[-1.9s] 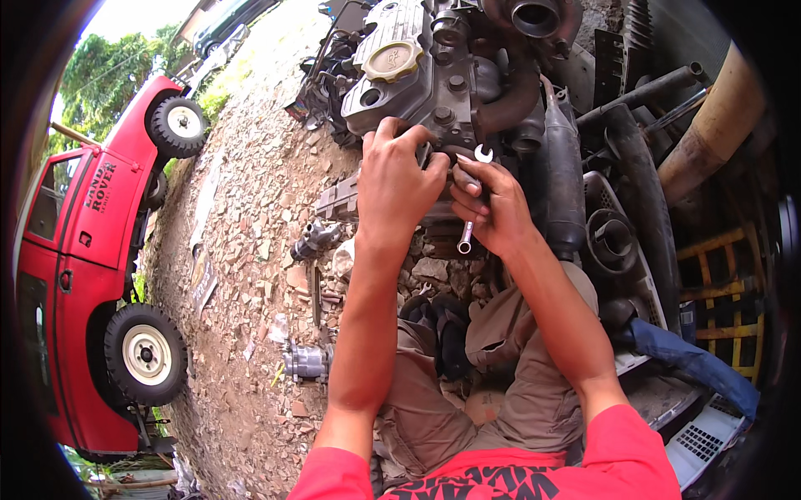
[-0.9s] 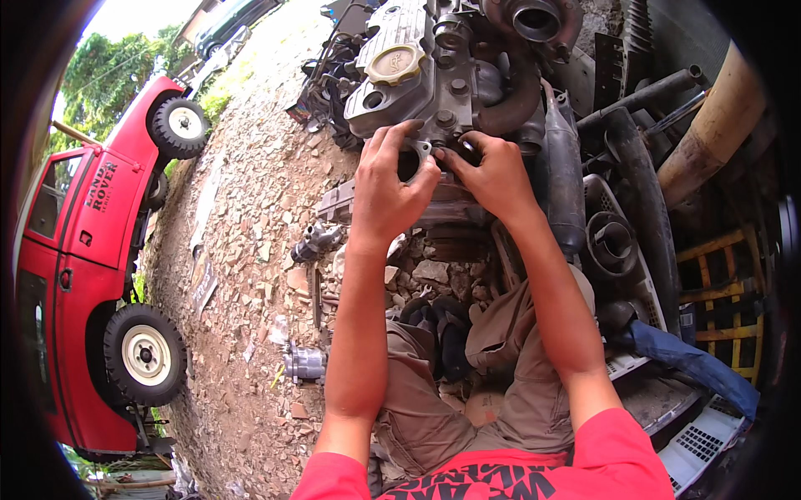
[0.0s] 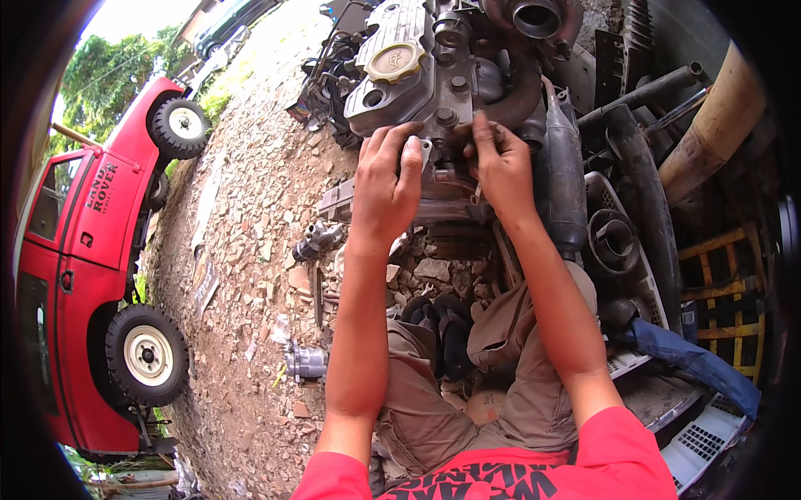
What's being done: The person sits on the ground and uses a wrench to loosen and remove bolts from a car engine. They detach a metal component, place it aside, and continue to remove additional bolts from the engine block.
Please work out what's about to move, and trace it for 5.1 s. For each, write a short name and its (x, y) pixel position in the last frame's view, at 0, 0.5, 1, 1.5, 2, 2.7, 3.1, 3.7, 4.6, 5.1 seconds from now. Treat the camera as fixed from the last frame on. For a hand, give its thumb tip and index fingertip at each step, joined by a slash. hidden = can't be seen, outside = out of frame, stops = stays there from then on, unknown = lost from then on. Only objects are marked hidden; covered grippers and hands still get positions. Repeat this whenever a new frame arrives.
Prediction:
small silver combination wrench: (477, 190) (497, 132) (479, 142) (473, 139) (432, 96) (487, 149) (486, 153) (490, 160) stops
left hand: (420, 145)/(418, 129) (438, 163)/(422, 135) (437, 155)/(421, 135) (432, 186)/(443, 156) (394, 148)/(399, 125) (400, 140)/(401, 126) stops
right hand: (472, 122)/(460, 137) (527, 103)/(502, 123) (500, 135)/(492, 129) (483, 129)/(487, 127) (435, 114)/(445, 108) (540, 137)/(518, 140) (530, 135)/(510, 141) (533, 149)/(515, 155) (538, 162)/(521, 160) (538, 153)/(525, 153)

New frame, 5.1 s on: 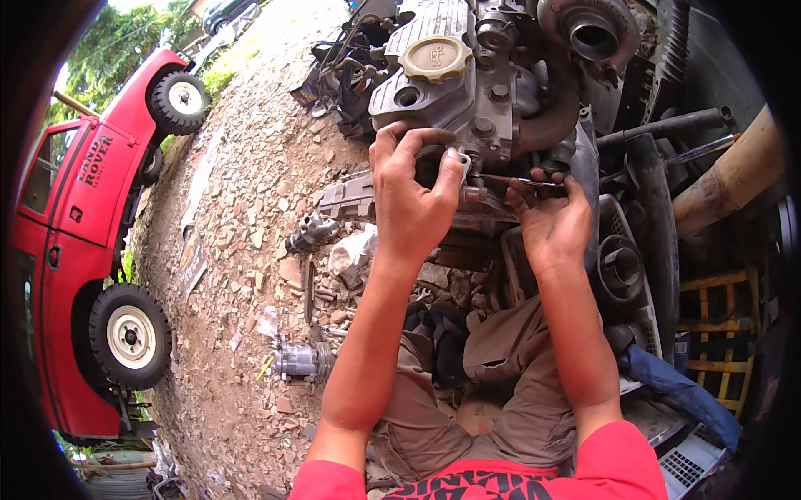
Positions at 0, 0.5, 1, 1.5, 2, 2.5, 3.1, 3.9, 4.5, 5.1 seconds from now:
small silver combination wrench: (519, 181) (528, 170) (522, 170) (511, 171) (517, 168) (530, 162) (519, 179) (496, 180) (497, 163) (494, 143)
right hand: (566, 177)/(553, 175) (567, 152)/(558, 155) (554, 156)/(544, 154) (517, 170)/(526, 158) (532, 163)/(545, 149) (553, 157)/(558, 152) (526, 192)/(536, 176) (487, 188)/(491, 155) (489, 180)/(488, 153) (489, 156)/(495, 141)

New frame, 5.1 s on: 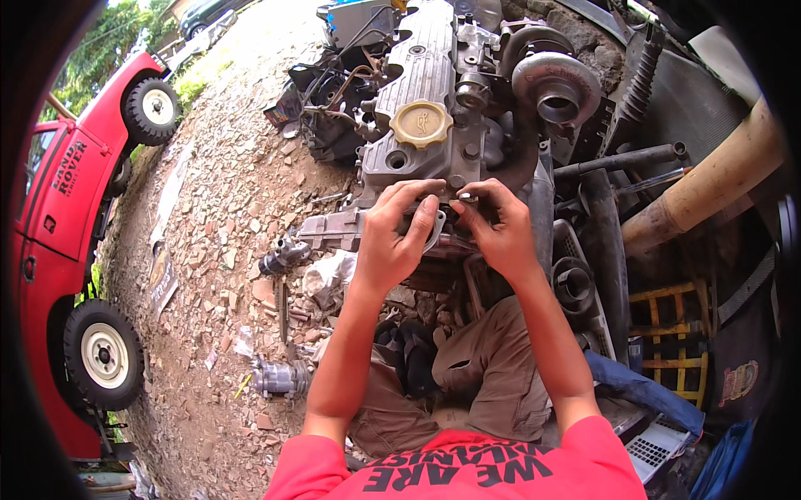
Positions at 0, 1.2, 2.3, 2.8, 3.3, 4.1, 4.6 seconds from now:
small silver combination wrench: (463, 196) (505, 249) (483, 241) (493, 236) (495, 228) (493, 236) (495, 239)
right hand: (458, 208)/(464, 195) (462, 204)/(466, 190) (455, 202)/(460, 195) (504, 193)/(498, 191) (502, 189)/(498, 190) (499, 205)/(502, 206) (497, 206)/(502, 208)

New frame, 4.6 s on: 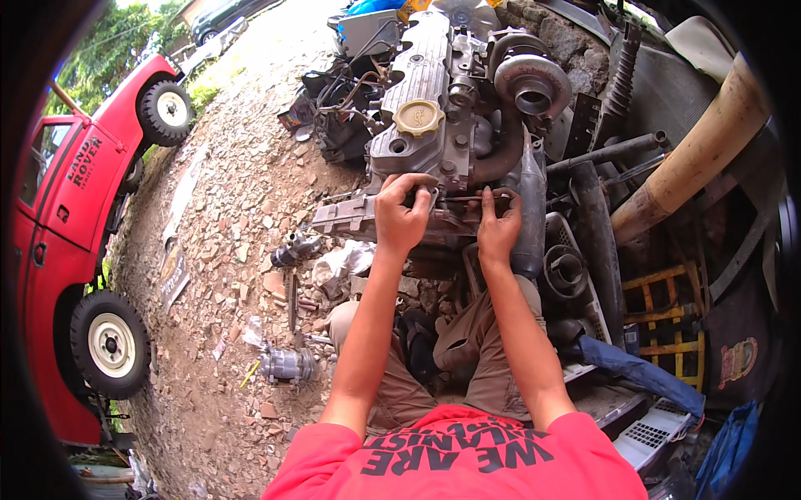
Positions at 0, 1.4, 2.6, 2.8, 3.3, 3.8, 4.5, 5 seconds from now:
small silver combination wrench: (474, 197) (471, 202) (489, 220) stops
large long combination wrench: hidden hidden hidden hidden (318, 349) (314, 340) (303, 326) (469, 327)
left hand: (422, 190)/(430, 181) (432, 238)/(440, 224) (382, 319)/(374, 306) (368, 343)/(356, 326) (312, 333)/(304, 326) (267, 370)/(259, 365) (264, 348)/(257, 339) (391, 244)/(375, 218)
right hand: (488, 191)/(493, 193) (483, 199)/(497, 193) (453, 262)/(454, 268) (417, 286)/(421, 288) (378, 332)/(384, 326) (335, 343)/(338, 341) (316, 321)/(317, 320) (469, 306)/(462, 304)

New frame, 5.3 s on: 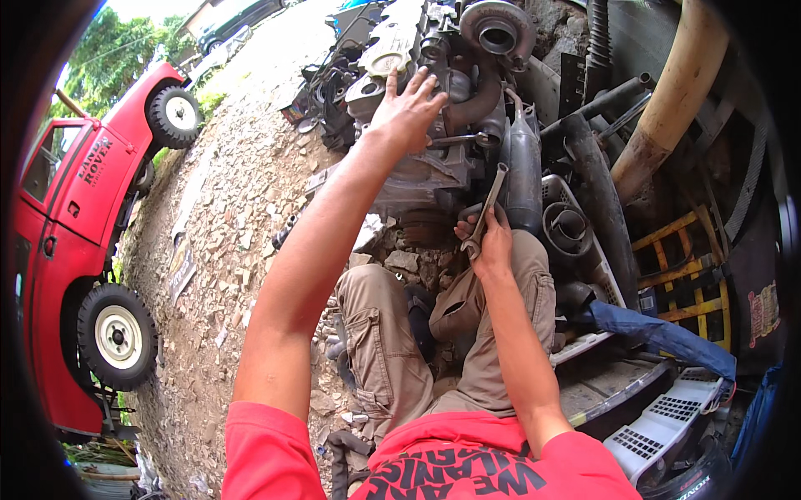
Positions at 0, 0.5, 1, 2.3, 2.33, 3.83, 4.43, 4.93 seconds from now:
large long combination wrench: (487, 210) (484, 201) (468, 173) (488, 189) (483, 196) (518, 166) (511, 127) (507, 122)
left hand: (424, 139)/(445, 92) (430, 146)/(450, 96) (432, 146)/(451, 96) (434, 146)/(451, 96) (435, 146)/(452, 96) (436, 142)/(443, 127) (445, 117)/(440, 106) (430, 135)/(446, 136)
right hand: (493, 209)/(484, 202) (490, 212)/(482, 199) (485, 180)/(480, 177) (502, 183)/(491, 175) (504, 187)/(493, 180) (499, 164)/(494, 168) (470, 126)/(471, 139) (493, 128)/(486, 135)

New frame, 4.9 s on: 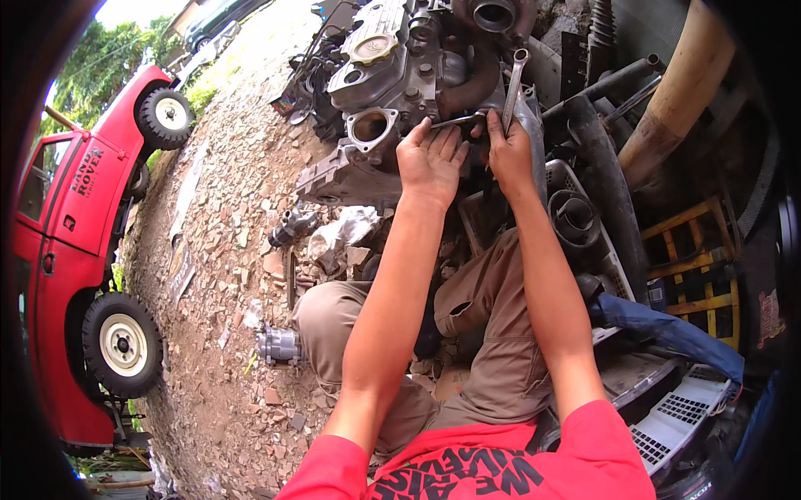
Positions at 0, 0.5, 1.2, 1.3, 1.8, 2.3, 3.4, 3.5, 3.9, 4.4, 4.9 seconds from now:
large long combination wrench: (509, 106) (491, 211) (495, 204) (487, 189) (471, 168) (500, 207) (496, 191) (489, 189) (470, 163) (467, 177) (501, 206)
right hand: (492, 111)/(485, 119) (500, 205)/(484, 204) (500, 188)/(494, 185) (491, 182)/(486, 179) (479, 177)/(470, 180) (504, 200)/(495, 195) (498, 192)/(493, 197) (492, 189)/(487, 193) (476, 164)/(481, 180) (477, 175)/(472, 194) (504, 198)/(498, 206)

